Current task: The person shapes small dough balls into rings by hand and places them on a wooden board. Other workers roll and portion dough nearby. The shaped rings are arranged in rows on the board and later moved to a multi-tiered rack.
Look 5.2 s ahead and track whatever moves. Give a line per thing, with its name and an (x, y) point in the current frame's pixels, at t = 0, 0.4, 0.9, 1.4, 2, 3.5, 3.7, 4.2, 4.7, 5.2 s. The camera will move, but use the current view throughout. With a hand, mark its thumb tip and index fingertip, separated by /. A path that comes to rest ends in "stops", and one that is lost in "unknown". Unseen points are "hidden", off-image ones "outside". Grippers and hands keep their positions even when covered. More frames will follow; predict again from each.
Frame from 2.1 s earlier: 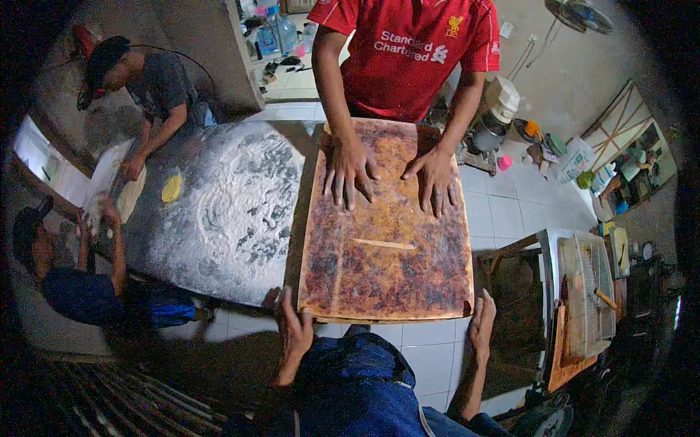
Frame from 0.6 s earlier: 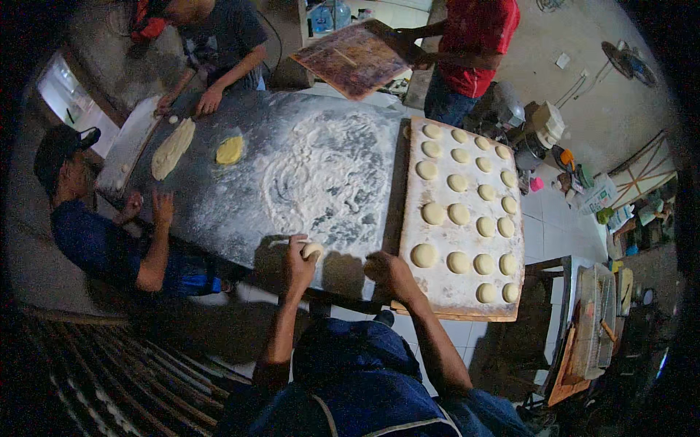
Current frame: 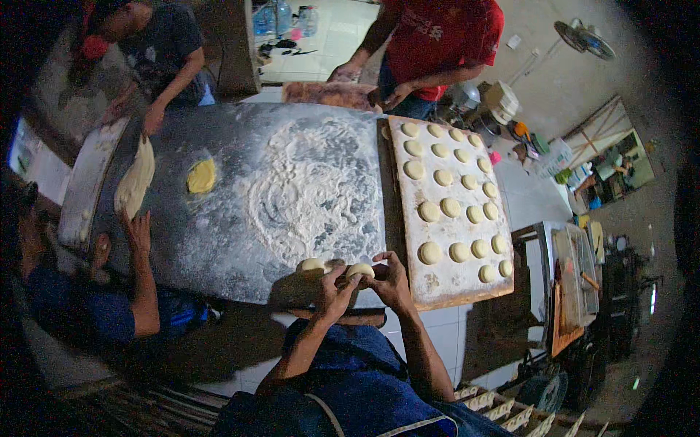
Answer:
pale dough ball: (360, 272) (371, 280) (398, 269) (428, 286) (439, 292) (430, 288) stops
pale dough ball: (430, 252) (430, 252) (430, 252) (430, 252) (430, 252) (430, 249) (416, 251) (315, 247) (317, 269) (317, 269)
pale dough ball: (459, 252) (459, 252) (459, 252) (459, 252) (459, 252) (459, 252) (437, 253) (354, 230) (362, 241) (381, 245)
left hand: (359, 275)/(348, 268) (363, 281)/(359, 262) (377, 256)/(383, 263) (421, 267)/(416, 274) (420, 271)/(425, 281) (427, 255)/(421, 245) (411, 252)/(401, 241) (326, 246)/(316, 233) (363, 250)/(353, 240) (370, 251)/(370, 233)
right hand: (364, 276)/(376, 261) (387, 270)/(376, 255) (415, 251)/(399, 269) (443, 273)/(427, 286) (459, 285)/(438, 293) (454, 262)/(456, 250) (433, 262)/(434, 249) (350, 230)/(358, 220) (363, 248)/(373, 237) (390, 236)/(383, 242)

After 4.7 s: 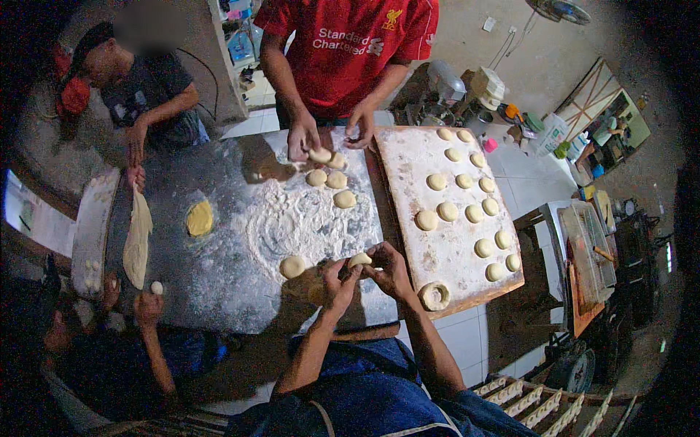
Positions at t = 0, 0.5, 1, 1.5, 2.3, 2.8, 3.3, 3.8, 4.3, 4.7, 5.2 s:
pale dough ball: (360, 261) (377, 264) (420, 265) (444, 271) (424, 249) (423, 259) stops
pale dough ball: (494, 272) (494, 272) (494, 272) (494, 272) (494, 272) (492, 266) (434, 262) (342, 245) (343, 266) (361, 272) (400, 267)
left hand: (363, 269)/(353, 259) (368, 272)/(366, 253) (403, 249)/(401, 259) (422, 256)/(421, 265) (386, 242)/(384, 242) (416, 251)/(405, 240) (304, 289)/(300, 288) (322, 270)/(318, 266) (341, 263)/(336, 254) (341, 273)/(341, 259) (388, 249)/(387, 258)
right hand: (362, 268)/(371, 255) (387, 252)/(382, 258) (424, 247)/(416, 272) (458, 256)/(441, 277) (431, 254)/(429, 250) (486, 274)/(493, 258) (423, 270)/(425, 262) (344, 244)/(353, 236) (348, 276)/(359, 249) (379, 254)/(365, 260) (405, 245)/(394, 266)

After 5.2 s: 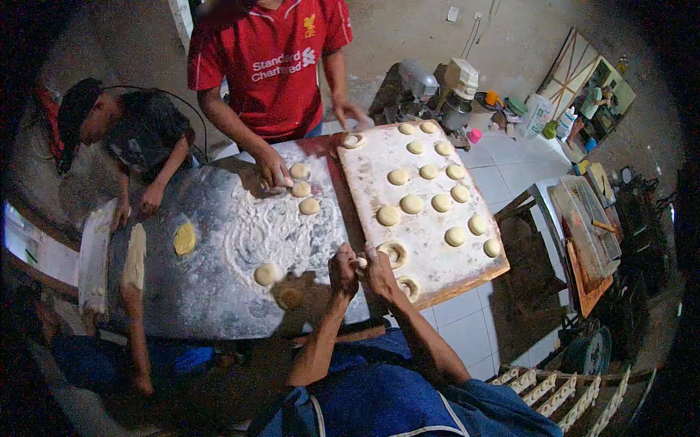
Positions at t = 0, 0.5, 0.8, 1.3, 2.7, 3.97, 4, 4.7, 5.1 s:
pale dough ball: (360, 263) (403, 273) (416, 273) (435, 279) stops
pale dough ball: (455, 236) (455, 236) (455, 236) (455, 236) (319, 285) (353, 273) (354, 271) (409, 265) (422, 256)
left hand: (345, 247)/(349, 257) (400, 263)/(394, 259) (413, 262)/(408, 261) (419, 254)/(411, 255) (310, 298)/(304, 290) (334, 258)/(340, 264) (330, 257)/(342, 265) (395, 248)/(394, 260) (406, 238)/(408, 252)
right hand: (366, 242)/(361, 264) (405, 261)/(398, 274) (418, 265)/(422, 280) (440, 280)/(448, 265) (327, 289)/(333, 279) (363, 249)/(355, 274) (367, 247)/(357, 274) (419, 248)/(410, 269) (432, 244)/(423, 263)

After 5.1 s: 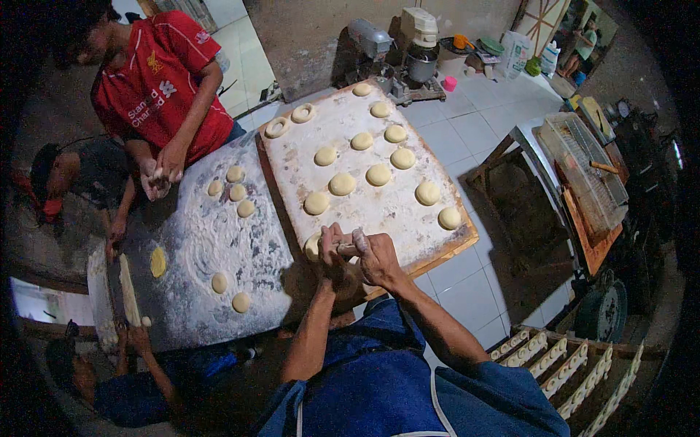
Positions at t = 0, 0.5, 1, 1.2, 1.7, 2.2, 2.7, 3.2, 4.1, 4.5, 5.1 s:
pale dough ball: (348, 247) (355, 231) stops
pale dough ball: (450, 217) (450, 217) (451, 221) (443, 217) (263, 240) (256, 267) (265, 270) (302, 261) (365, 252) (404, 252) (413, 247)
left hand: (331, 227)/(342, 240) (338, 211)/(330, 207) (343, 223)/(337, 208) (266, 249)/(263, 242) (226, 303)/(225, 299) (259, 270)/(257, 263) (248, 273)/(255, 257) (284, 248)/(298, 254) (349, 239)/(354, 234) (401, 236)/(396, 231) (413, 240)/(404, 229)
right hand: (352, 233)/(356, 252) (387, 228)/(401, 207) (451, 218)/(456, 209) (437, 225)/(442, 211) (265, 237)/(267, 224) (261, 271)/(268, 248) (279, 249)/(281, 258) (305, 242)/(314, 257) (370, 244)/(375, 261) (414, 238)/(407, 255) (441, 225)/(454, 207)

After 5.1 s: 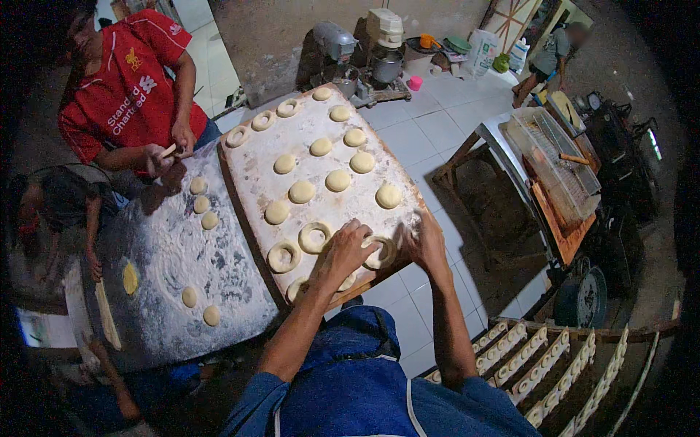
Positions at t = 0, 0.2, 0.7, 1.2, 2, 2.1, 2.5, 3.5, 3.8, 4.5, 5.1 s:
pale dough ball: (388, 196) (392, 194) (302, 243) (232, 272) (222, 295) (228, 294) (257, 279) (335, 248) (351, 237) (356, 217) (357, 218)
left hand: (377, 244)/(368, 234) (376, 244)/(369, 229) (215, 329)/(212, 325) (216, 303)/(214, 299) (211, 299)/(211, 282) (210, 289)/(216, 282) (242, 260)/(256, 271) (313, 225)/(324, 238) (346, 220)/(343, 229) (357, 206)/(343, 199) (216, 319)/(207, 313)
right hand: (405, 227)/(418, 209) (394, 196)/(394, 188) (301, 248)/(300, 236) (237, 276)/(235, 263) (242, 269)/(238, 282) (241, 266)/(235, 289) (256, 262)/(264, 272) (335, 243)/(338, 232) (362, 219)/(359, 240) (380, 224)/(388, 203) (312, 274)/(310, 270)

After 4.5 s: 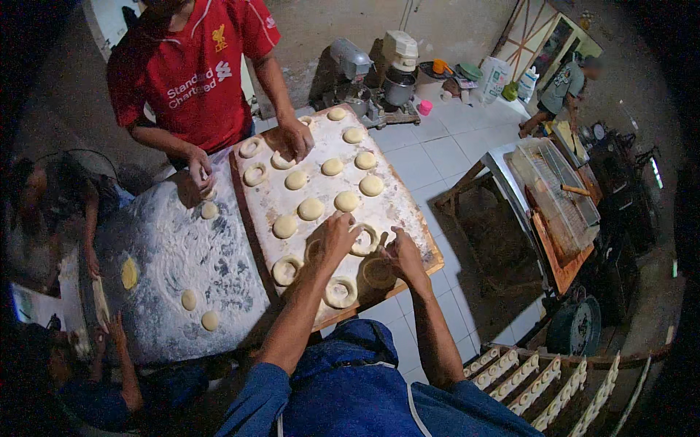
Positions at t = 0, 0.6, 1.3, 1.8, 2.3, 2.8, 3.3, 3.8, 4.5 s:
pale dough ball: (210, 320) (214, 319) (214, 313) (208, 309) (232, 297) (260, 294) (334, 274) (400, 265) (423, 255)
left hand: (364, 229)/(351, 221) (214, 324)/(205, 317) (220, 315)/(217, 306) (203, 312)/(205, 299) (227, 280)/(237, 279) (246, 274)/(261, 281) (325, 259)/(321, 266) (389, 255)/(384, 257) (412, 243)/(409, 235)
right hand: (385, 248)/(394, 228) (316, 290)/(314, 286) (218, 315)/(224, 289) (230, 286)/(232, 298) (237, 280)/(241, 294) (265, 283)/(271, 298) (338, 272)/(333, 279) (404, 252)/(393, 278) (430, 277)/(445, 264)

